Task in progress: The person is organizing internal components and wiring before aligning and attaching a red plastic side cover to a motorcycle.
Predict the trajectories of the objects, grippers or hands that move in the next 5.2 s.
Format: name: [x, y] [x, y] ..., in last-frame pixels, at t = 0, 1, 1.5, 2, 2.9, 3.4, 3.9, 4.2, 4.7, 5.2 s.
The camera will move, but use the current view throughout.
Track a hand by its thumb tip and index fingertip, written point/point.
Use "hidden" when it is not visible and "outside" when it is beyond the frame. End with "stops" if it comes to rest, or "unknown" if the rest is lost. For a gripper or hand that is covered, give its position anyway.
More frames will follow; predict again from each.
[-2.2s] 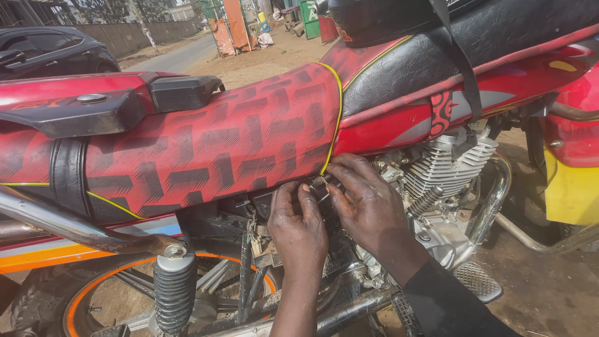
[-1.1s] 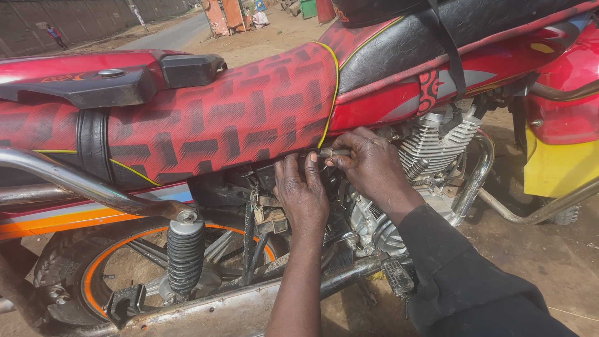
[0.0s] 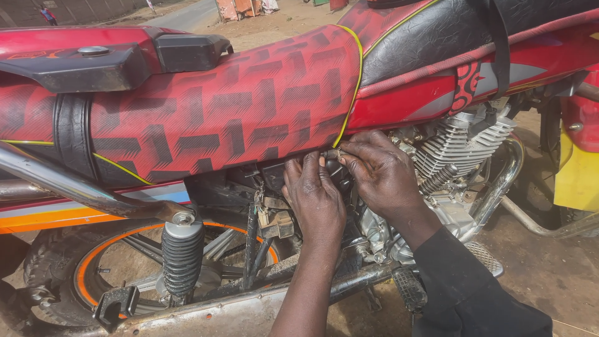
screwdriver with black and orange handle: hidden [375, 236] [356, 217] hidden hidden hidden hidden hidden hidden hidden
left hand: [318, 160]/[321, 148] [313, 152]/[312, 155] [322, 155]/[310, 153] [320, 152]/[310, 154] [318, 156]/[316, 160] [314, 154]/[311, 165] [318, 159]/[316, 161] [319, 155]/[317, 162] [319, 159]/[315, 160] [327, 176]/[315, 162]
right hand: [341, 154]/[336, 144] [341, 157]/[341, 137] [335, 159]/[333, 143] [339, 151]/[336, 147] [338, 150]/[337, 149] [334, 151]/[333, 151] [340, 150]/[341, 154] [340, 152]/[341, 155] [339, 152]/[340, 154] [329, 171]/[331, 159]

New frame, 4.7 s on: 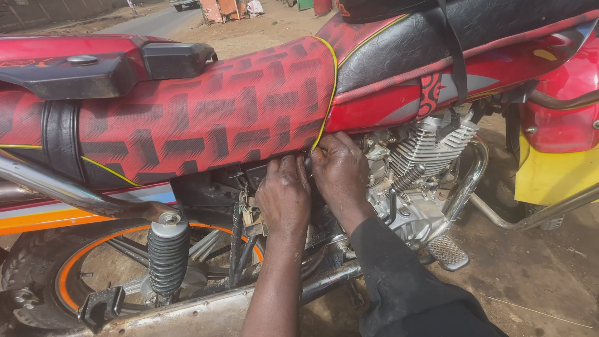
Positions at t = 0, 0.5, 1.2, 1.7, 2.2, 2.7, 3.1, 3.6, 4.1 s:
screwdriver with black and orange handle: hidden hidden hidden [355, 245] [360, 261] hidden hidden hidden hidden
left hand: [298, 158]/[295, 158] [306, 173]/[294, 160] [303, 180]/[295, 163] [294, 183]/[293, 162] [281, 207]/[292, 197] [288, 199]/[294, 190] [288, 198]/[294, 190] [293, 199]/[295, 191] [292, 196]/[286, 198]
right hand: [317, 150]/[318, 152] [307, 168]/[310, 157] [308, 179]/[315, 149] [314, 175]/[317, 145] [339, 202]/[335, 176] [314, 206]/[309, 196] [310, 207]/[311, 203] [306, 203]/[311, 199] [309, 201]/[307, 193]

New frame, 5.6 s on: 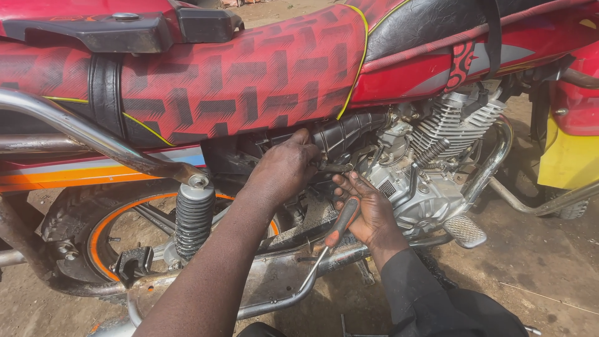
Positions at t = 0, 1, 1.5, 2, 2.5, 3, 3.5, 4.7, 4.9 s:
screwdriver with black and orange handle: [335, 234] [316, 226] [329, 239] [316, 242] [324, 244] [325, 244] [311, 243] hidden hidden
right hand: [350, 176]/[344, 172] [329, 172]/[327, 170] [342, 171]/[325, 175] [322, 177]/[316, 177] [323, 180]/[317, 181] [319, 178]/[312, 181] [321, 178]/[316, 178] [325, 172]/[335, 162] [327, 172]/[335, 161]

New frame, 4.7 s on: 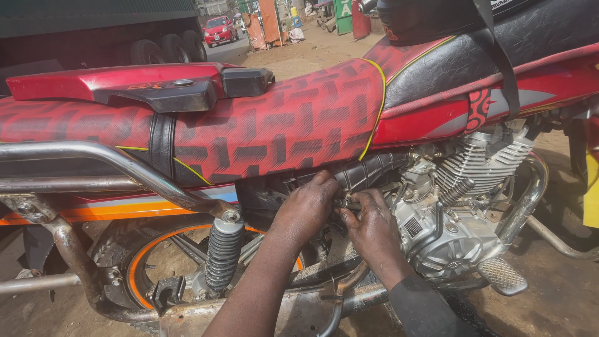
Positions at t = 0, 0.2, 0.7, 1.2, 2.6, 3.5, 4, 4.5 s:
small gray electrical module with wires: hidden hidden [297, 215] [297, 218] [293, 218] [282, 192] stops
left hand: [328, 194]/[334, 195] [328, 194]/[336, 196] [322, 202]/[321, 197] [328, 202]/[328, 193] [272, 220]/[273, 202] [286, 198]/[262, 187] [289, 195]/[263, 185] [289, 200]/[264, 191]
right hand: [344, 209]/[353, 199] [345, 209]/[353, 198] [359, 183]/[365, 168] [359, 181]/[363, 166] [363, 188]/[364, 168] [354, 191]/[364, 168] [301, 201]/[314, 183] [301, 203]/[310, 177]

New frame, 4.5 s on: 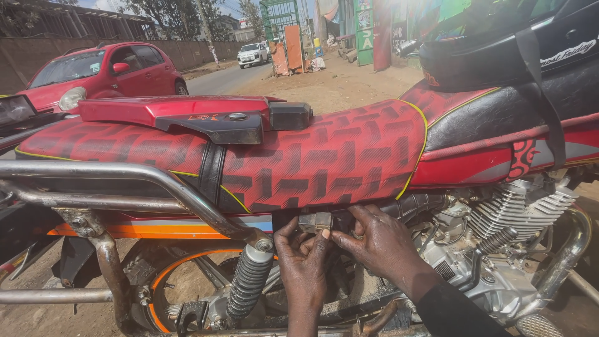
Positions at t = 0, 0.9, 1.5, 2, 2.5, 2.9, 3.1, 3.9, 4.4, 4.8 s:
left hand: [323, 233]/[297, 221] [326, 233]/[298, 220] [325, 231]/[299, 217] [323, 234]/[297, 220] [326, 223]/[302, 212] [324, 232]/[301, 216] [324, 231]/[302, 217] [326, 227]/[307, 213] [334, 225]/[305, 216] [334, 228]/[306, 216]
right hand: [334, 237]/[343, 211] [335, 235]/[345, 213] [333, 237]/[358, 240] [337, 232]/[348, 222] [337, 224]/[335, 219] [338, 226]/[337, 217] [339, 226]/[334, 221] [340, 234]/[343, 218] [339, 233]/[353, 220] [339, 240]/[342, 214]

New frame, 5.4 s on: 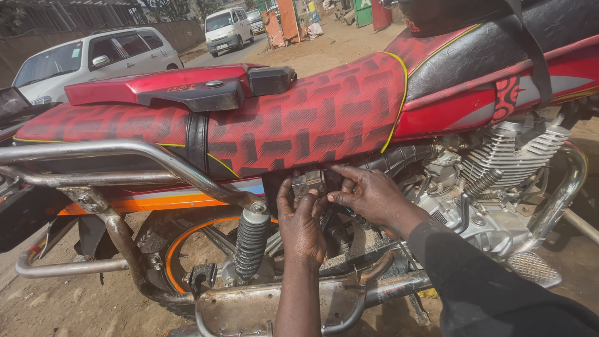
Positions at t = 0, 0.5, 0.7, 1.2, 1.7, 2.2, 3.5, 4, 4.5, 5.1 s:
screwdriver with black and orange handle: [393, 235] [397, 235] [397, 234] [396, 231] [395, 228] [396, 228] [393, 233] [391, 231] [380, 233] [366, 234]
small gray electrical module with wires: [308, 183] [309, 188] [304, 201] [313, 192] [307, 187] [313, 187] [311, 188] [309, 188] [304, 186] [309, 183]
left hand: [315, 191]/[292, 179] [313, 177]/[296, 182] [294, 198]/[284, 201] [314, 204]/[302, 200] [306, 189]/[311, 215] [307, 184]/[316, 207] [325, 204]/[292, 184] [323, 194]/[295, 178] [312, 196]/[289, 175] [316, 192]/[293, 173]
right hand: [333, 195]/[332, 168] [332, 197]/[334, 170] [325, 202]/[329, 169] [329, 177]/[328, 176] [325, 179]/[330, 182] [328, 175]/[327, 171] [326, 178]/[321, 184] [327, 180]/[322, 173] [318, 185]/[323, 189] [323, 183]/[329, 191]

